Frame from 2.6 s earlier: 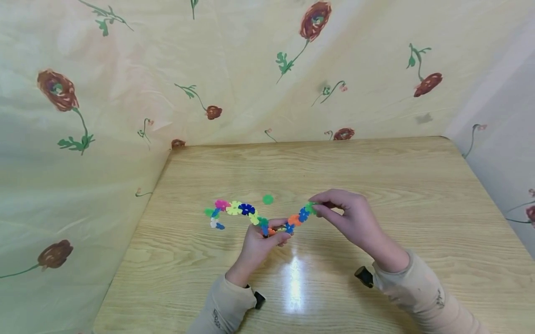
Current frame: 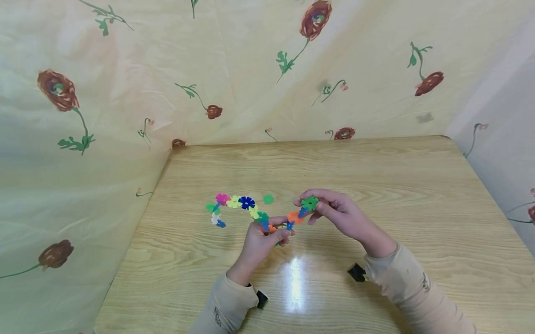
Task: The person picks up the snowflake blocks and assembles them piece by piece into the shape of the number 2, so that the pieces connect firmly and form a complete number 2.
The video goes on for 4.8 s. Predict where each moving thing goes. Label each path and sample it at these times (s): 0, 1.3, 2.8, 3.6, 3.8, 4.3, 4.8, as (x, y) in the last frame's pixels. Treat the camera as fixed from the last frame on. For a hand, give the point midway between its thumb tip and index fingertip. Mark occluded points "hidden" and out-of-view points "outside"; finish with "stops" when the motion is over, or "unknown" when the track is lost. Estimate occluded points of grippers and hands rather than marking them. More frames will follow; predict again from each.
multicolored snowflake block chain: (261, 216) (250, 221) (253, 220) (255, 219) (256, 218) (259, 220) (260, 221)
green snowflake block: (268, 199) (268, 199) (284, 209) (322, 208) (330, 206) (333, 198) (325, 202)
right hand: (315, 203) (285, 196) (292, 210) (329, 204) (336, 202) (338, 195) (332, 199)

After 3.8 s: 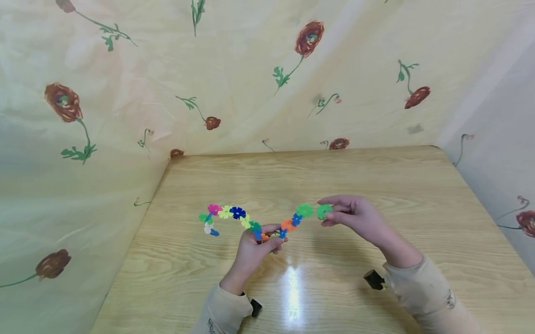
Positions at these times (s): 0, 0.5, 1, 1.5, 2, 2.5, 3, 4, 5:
multicolored snowflake block chain: (253, 225) (256, 227) (257, 228) (259, 228) (259, 228) (261, 227) (262, 224) (277, 215) (296, 221)
green snowflake block: (305, 211) (307, 213) (308, 214) (307, 214) (307, 215) (307, 214) (310, 218) (322, 229) (327, 244)
green snowflake block: (324, 212) (326, 204) (319, 208) (317, 207) (315, 207) (315, 208) (320, 211) (332, 227) (337, 241)
left hand: (293, 233) (293, 234) (294, 234) (295, 235) (295, 234) (296, 234) (296, 236) (298, 235) (303, 236)
right hand: (331, 209) (332, 202) (326, 206) (323, 204) (322, 203) (322, 202) (328, 206) (339, 223) (343, 241)

